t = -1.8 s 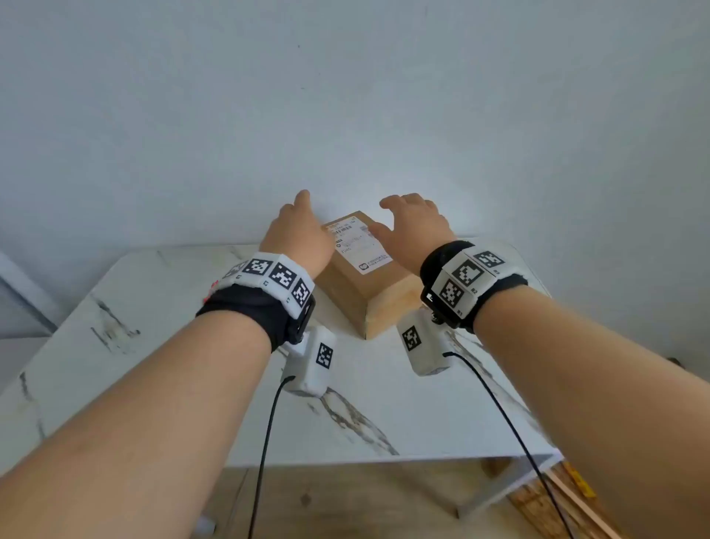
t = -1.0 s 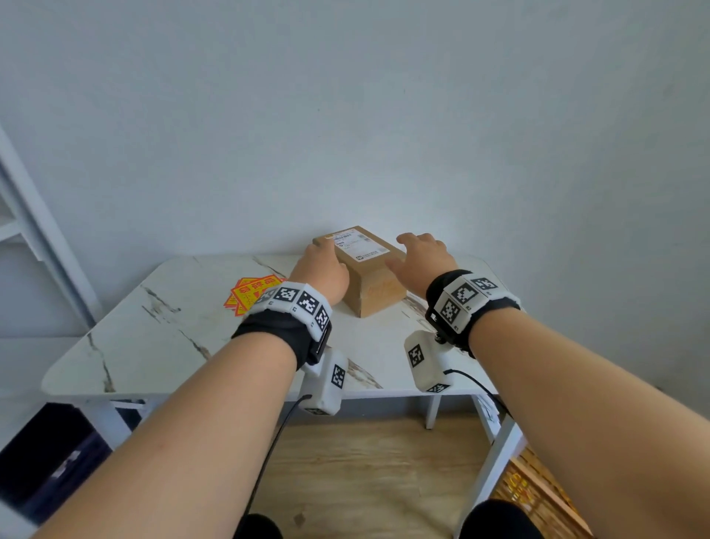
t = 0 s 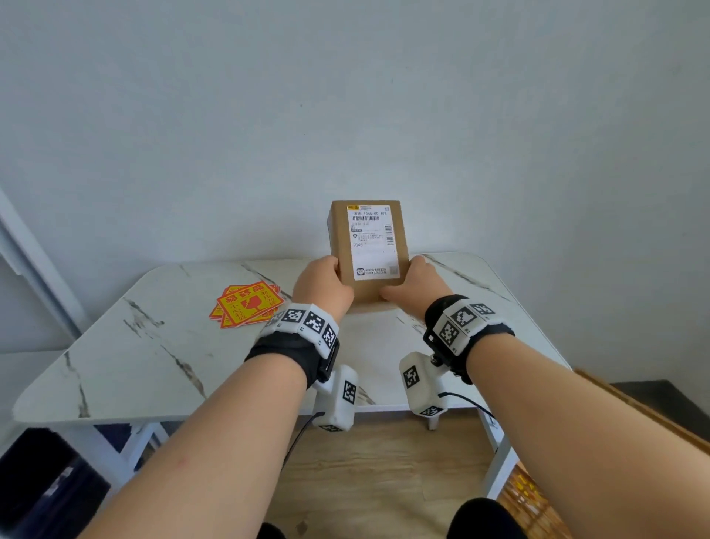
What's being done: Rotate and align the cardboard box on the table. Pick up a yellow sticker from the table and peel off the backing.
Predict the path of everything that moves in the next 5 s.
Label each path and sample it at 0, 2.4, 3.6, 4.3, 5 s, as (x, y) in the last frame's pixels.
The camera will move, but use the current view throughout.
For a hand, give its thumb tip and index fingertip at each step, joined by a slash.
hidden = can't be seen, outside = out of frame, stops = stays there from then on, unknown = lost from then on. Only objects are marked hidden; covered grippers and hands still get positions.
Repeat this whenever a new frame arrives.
cardboard box with shipping label: (369, 250) (378, 275) stops
yellow fragile sticker: (250, 303) (250, 303) (348, 376) (354, 371) (353, 363)
left hand: (340, 287)/(344, 276) (227, 335)/(233, 333) (318, 386)/(316, 383) (327, 383)/(326, 373) (325, 375)/(327, 365)
right hand: (385, 292)/(403, 275) (271, 299)/(270, 307) (368, 339)/(352, 332) (371, 381)/(350, 385) (336, 388)/(342, 384)

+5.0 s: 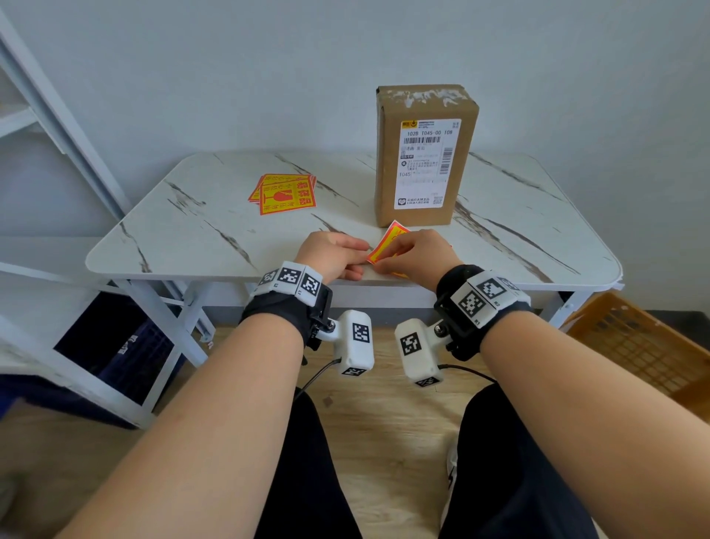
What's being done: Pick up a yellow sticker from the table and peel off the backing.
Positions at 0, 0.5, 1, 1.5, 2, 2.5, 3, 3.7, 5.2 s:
yellow fragile sticker: (392, 243) (391, 243) (393, 243) (393, 244) (393, 245) (393, 244) (392, 245) (406, 255) (363, 192)
white sticker backing paper: hidden hidden hidden hidden hidden hidden hidden (383, 253) (293, 223)
left hand: (364, 252)/(365, 246) (365, 253)/(367, 245) (364, 254)/(360, 246) (368, 254)/(359, 247) (371, 253)/(362, 250) (369, 255)/(359, 246) (367, 259)/(359, 249) (383, 234)/(375, 242) (267, 227)/(264, 225)
right hand: (374, 263)/(379, 262) (371, 263)/(382, 263) (366, 263)/(377, 265) (374, 261)/(376, 265) (372, 260)/(374, 260) (369, 260)/(372, 261) (370, 262)/(372, 266) (406, 240)/(400, 246) (405, 204)/(393, 202)

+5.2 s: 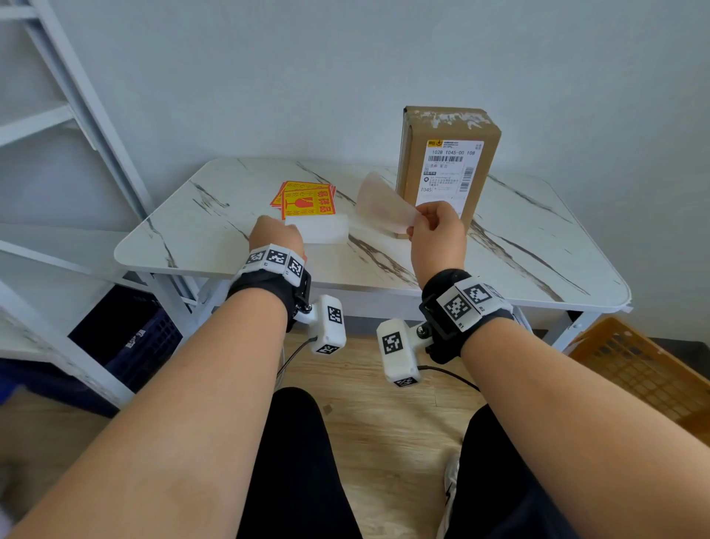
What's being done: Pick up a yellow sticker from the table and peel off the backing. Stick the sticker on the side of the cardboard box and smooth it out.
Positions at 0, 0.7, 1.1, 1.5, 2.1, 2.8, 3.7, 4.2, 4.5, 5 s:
yellow fragile sticker: (386, 203) (385, 225) (384, 241) (386, 218) (431, 169) (454, 90) (455, 96) (451, 105) (451, 106) (456, 111)
white sticker backing paper: (317, 229) (302, 204) (298, 208) stops
left hand: (290, 231)/(287, 229) (336, 210)/(346, 218) (364, 233)/(364, 216) (357, 207)/(365, 210) (397, 176)/(390, 163) (424, 92)/(406, 85) (425, 91)/(405, 83) (422, 101)/(401, 93) (422, 102)/(401, 91) (417, 102)/(421, 102)
right hand: (427, 218)/(415, 214) (431, 237)/(417, 240) (439, 244)/(419, 251) (463, 226)/(447, 208) (470, 192)/(475, 182) (500, 102)/(501, 92) (494, 110)/(503, 95) (491, 108)/(501, 97) (490, 110)/(501, 98) (483, 120)/(493, 105)

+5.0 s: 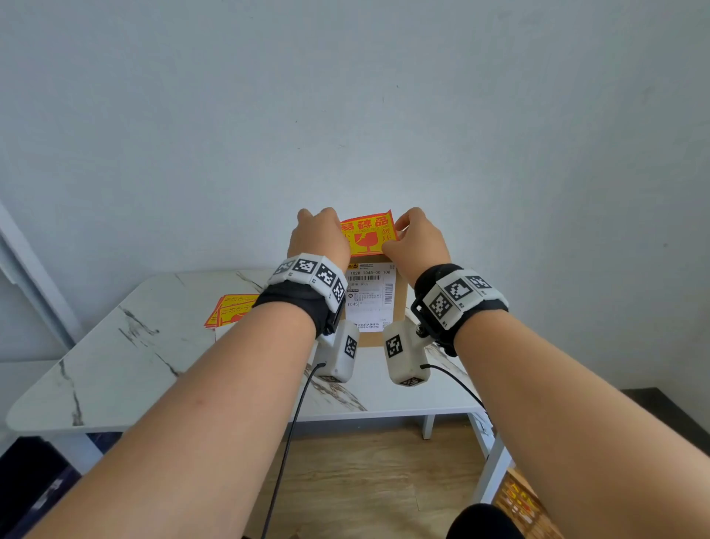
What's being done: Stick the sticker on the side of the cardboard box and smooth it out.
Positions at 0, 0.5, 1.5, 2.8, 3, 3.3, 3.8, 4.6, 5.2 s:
cardboard box with shipping label: (371, 290) (371, 290) (371, 290) (371, 290) (371, 290) (367, 299) (365, 298) (355, 305) (352, 312)
yellow fragile sticker: (367, 235) (361, 239) (358, 245) (363, 252) (363, 252) (365, 252) (364, 259) (357, 316) (356, 345)
left hand: (329, 231)/(334, 229) (337, 234)/(343, 233) (353, 247)/(341, 229) (345, 243)/(340, 236) (348, 242)/(340, 235) (348, 241)/(338, 235) (342, 247)/(337, 235) (341, 302)/(336, 273) (346, 315)/(341, 311)
right hand: (390, 243)/(397, 229) (396, 242)/(375, 235) (384, 249)/(368, 234) (379, 237)/(370, 240) (384, 236)/(375, 241) (397, 239)/(386, 229) (396, 237)/(391, 246) (399, 296)/(378, 273) (370, 315)/(376, 307)

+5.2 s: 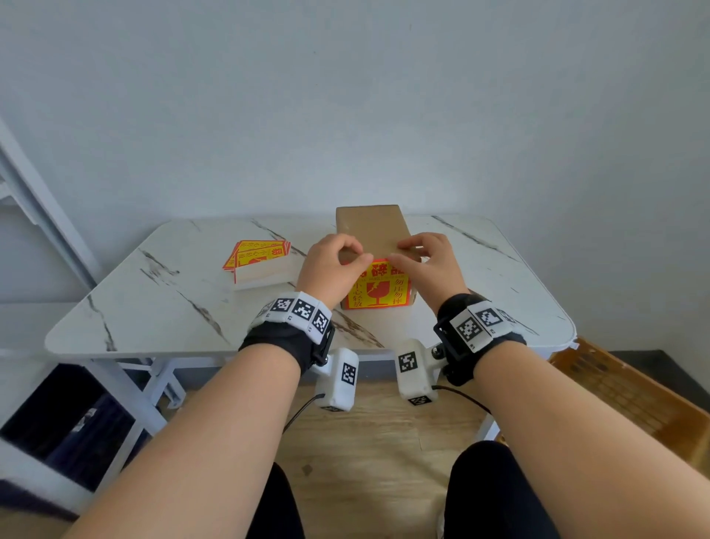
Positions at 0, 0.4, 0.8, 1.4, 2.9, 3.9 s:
cardboard box with shipping label: (374, 252) (374, 252) (374, 252) (375, 254) (380, 231) (375, 211)
yellow fragile sticker: (377, 284) (377, 284) (377, 284) (379, 285) (381, 189) (374, 167)
left hand: (368, 254)/(362, 251) (357, 257)/(364, 251) (355, 255)/(364, 252) (356, 253)/(364, 250) (370, 194)/(340, 203) (345, 232)/(337, 249)
right hand: (392, 255)/(398, 248) (396, 254)/(401, 250) (376, 252)/(398, 247) (412, 245)/(400, 243) (397, 191)/(414, 205) (393, 236)/(404, 240)

